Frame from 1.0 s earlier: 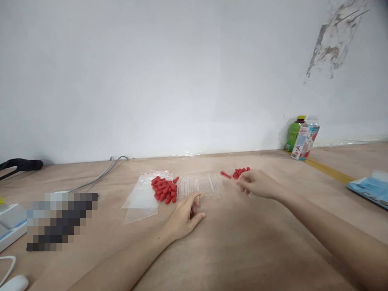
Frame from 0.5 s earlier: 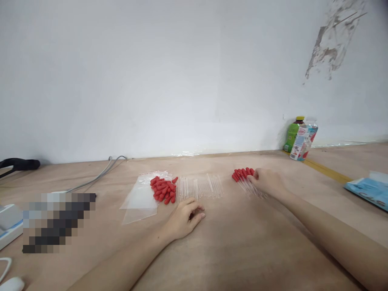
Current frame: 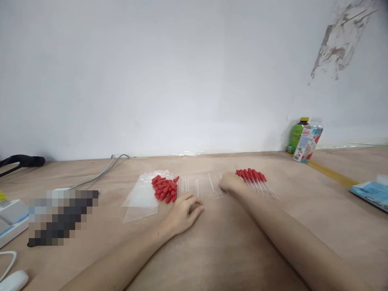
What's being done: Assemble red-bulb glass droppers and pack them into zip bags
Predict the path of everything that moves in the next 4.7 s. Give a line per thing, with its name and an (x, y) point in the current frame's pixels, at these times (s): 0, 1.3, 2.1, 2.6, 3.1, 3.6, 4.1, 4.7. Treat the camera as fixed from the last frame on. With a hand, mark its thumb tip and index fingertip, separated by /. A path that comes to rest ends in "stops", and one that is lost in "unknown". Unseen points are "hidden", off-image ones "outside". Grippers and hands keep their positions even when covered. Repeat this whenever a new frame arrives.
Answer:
red rubber bulb: (176, 179) (200, 202) (202, 211) (202, 214) (201, 211) (236, 170) hidden hidden
glass dropper tube: (221, 188) (211, 201) (213, 210) (212, 213) (211, 211) (244, 180) hidden hidden
left hand: (200, 204)/(200, 205) (201, 204)/(205, 205) (204, 211)/(208, 215) (206, 215)/(207, 216) (206, 214)/(208, 212) (201, 211)/(203, 209) (201, 211)/(203, 211) (191, 197)/(192, 197)
right hand: (225, 185)/(224, 183) (219, 204)/(216, 203) (220, 209)/(218, 214) (217, 211)/(218, 217) (214, 210)/(215, 219) (240, 175)/(246, 184) (231, 177)/(236, 182) (223, 181)/(224, 184)

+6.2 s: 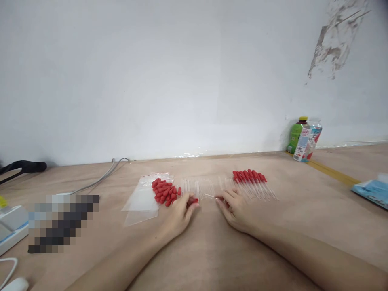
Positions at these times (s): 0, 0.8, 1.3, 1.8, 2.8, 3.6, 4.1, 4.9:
red rubber bulb: (193, 200) (200, 212) (200, 214) (200, 211) (239, 174) hidden hidden hidden
glass dropper tube: (212, 196) (211, 211) (211, 213) (211, 211) (245, 184) hidden hidden hidden
red rubber bulb: (179, 191) (179, 191) (179, 191) (179, 191) (179, 191) (179, 191) (200, 214) (201, 210)
glass dropper tube: hidden hidden hidden hidden hidden (226, 182) (223, 200) (215, 212)
left hand: (196, 202)/(196, 200) (203, 213)/(206, 215) (205, 216)/(205, 217) (203, 214)/(205, 209) (202, 213)/(204, 213) (183, 191)/(179, 192) (197, 211)/(199, 211) (204, 210)/(207, 213)
right hand: (221, 201)/(216, 201) (218, 209)/(213, 212) (216, 212)/(214, 216) (215, 210)/(215, 216) (240, 178)/(244, 184) (229, 185)/(232, 190) (230, 204)/(227, 204) (222, 217)/(219, 218)

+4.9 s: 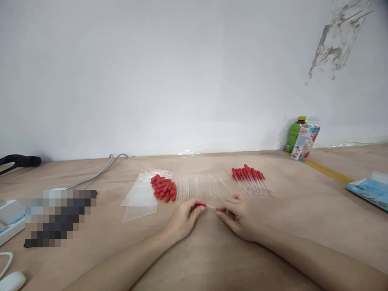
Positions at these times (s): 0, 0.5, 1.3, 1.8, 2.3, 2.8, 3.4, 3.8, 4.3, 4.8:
red rubber bulb: (201, 205) (203, 211) (202, 211) (201, 210) (230, 174) (229, 174) (229, 174) hidden hidden hidden
glass dropper tube: (213, 208) (214, 211) (213, 212) (214, 209) (235, 184) hidden hidden hidden hidden hidden
red rubber bulb: hidden hidden hidden hidden hidden hidden (170, 185) (199, 208) (201, 202) (199, 205)
glass dropper tube: (224, 186) (224, 186) (224, 186) (224, 186) (224, 186) (224, 185) (220, 192) (220, 199) (214, 204) (213, 209)
left hand: (203, 206)/(205, 209) (205, 213)/(207, 215) (202, 210)/(203, 216) (203, 213)/(204, 206) (201, 213)/(203, 210) (194, 203)/(194, 202) (179, 189)/(179, 190) (201, 212)/(204, 208) (201, 203)/(203, 207) (203, 207)/(205, 209)
right hand: (221, 213)/(217, 214) (221, 212)/(218, 215) (220, 211)/(221, 217) (222, 207)/(219, 208) (235, 178)/(235, 180) (226, 184)/(231, 188) (227, 196)/(224, 192) (226, 202)/(222, 202) (222, 209)/(218, 207) (220, 213)/(218, 214)

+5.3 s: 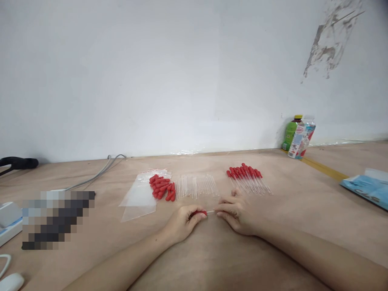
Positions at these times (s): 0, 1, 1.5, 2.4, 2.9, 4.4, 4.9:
red rubber bulb: (202, 213) (199, 212) (225, 171) hidden hidden hidden hidden
glass dropper tube: (213, 212) (210, 214) (231, 180) hidden hidden hidden hidden
red rubber bulb: hidden hidden hidden (175, 192) (183, 194) (197, 209) (198, 214)
glass dropper tube: hidden hidden hidden (213, 185) (220, 190) (211, 209) (210, 212)
left hand: (205, 214)/(207, 218) (204, 215)/(207, 210) (200, 214)/(203, 211) (181, 193)/(179, 192) (185, 195)/(184, 196) (202, 212)/(204, 211) (204, 217)/(205, 218)
right hand: (220, 212)/(216, 215) (215, 213)/(217, 223) (230, 174)/(233, 181) (214, 180)/(216, 184) (227, 195)/(222, 194) (219, 211)/(216, 212) (216, 212)/(217, 217)

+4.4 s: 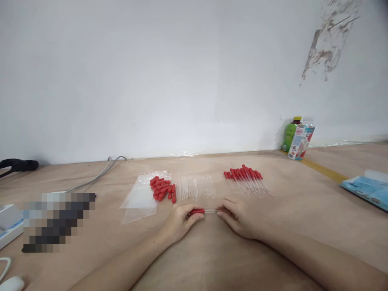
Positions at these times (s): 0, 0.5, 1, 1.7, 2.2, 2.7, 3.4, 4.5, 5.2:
red rubber bulb: (198, 211) (199, 215) (198, 215) (238, 173) hidden hidden hidden hidden hidden
glass dropper tube: (212, 211) (211, 214) (210, 214) (245, 183) hidden hidden hidden hidden hidden
red rubber bulb: hidden hidden hidden hidden hidden (170, 191) (195, 212) (198, 211) (199, 216)
glass dropper tube: hidden hidden hidden hidden hidden (211, 185) (211, 180) (211, 212) (211, 215)
left hand: (203, 214)/(205, 212) (205, 218)/(206, 220) (205, 216)/(206, 216) (201, 215)/(203, 212) (200, 214)/(201, 213) (178, 195)/(172, 199) (198, 213)/(198, 215) (202, 212)/(203, 215) (204, 218)/(206, 220)
right hand: (220, 213)/(217, 214) (217, 213)/(218, 219) (216, 215)/(219, 223) (238, 177)/(243, 186) (218, 181)/(222, 184) (212, 183)/(215, 185) (213, 183)/(215, 184) (219, 215)/(214, 217) (219, 214)/(219, 221)

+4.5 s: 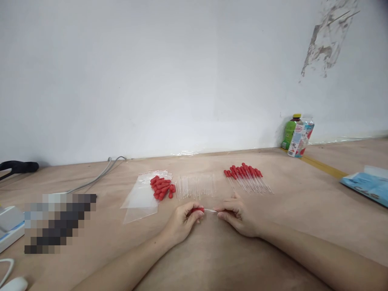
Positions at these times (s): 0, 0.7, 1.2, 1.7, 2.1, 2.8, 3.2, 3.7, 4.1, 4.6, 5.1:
red rubber bulb: (199, 210) (200, 215) (199, 217) (225, 169) (237, 168) hidden hidden hidden hidden hidden hidden
glass dropper tube: (212, 211) (212, 213) (210, 215) (233, 178) (244, 177) hidden hidden hidden hidden hidden hidden
red rubber bulb: hidden hidden hidden hidden hidden hidden (171, 186) (198, 199) (205, 213) (201, 204) (205, 212)
glass dropper tube: hidden hidden hidden hidden hidden (215, 184) (220, 187) (223, 194) (220, 198) (214, 207) (215, 211)
left hand: (202, 211)/(204, 214) (205, 217)/(207, 219) (205, 218)/(206, 219) (201, 214)/(203, 208) (201, 214)/(204, 213) (188, 199)/(189, 198) (172, 187)/(172, 188) (192, 202)/(196, 199) (209, 216)/(209, 208) (203, 205)/(206, 207) (206, 213)/(209, 216)
right hand: (220, 214)/(215, 216) (220, 212)/(220, 219) (215, 214)/(216, 225) (235, 180)/(239, 189) (239, 172)/(245, 180) (215, 179)/(219, 185) (223, 190)/(228, 193) (228, 196)/(225, 198) (226, 200)/(223, 202) (222, 209)/(217, 210) (221, 210)/(215, 212)

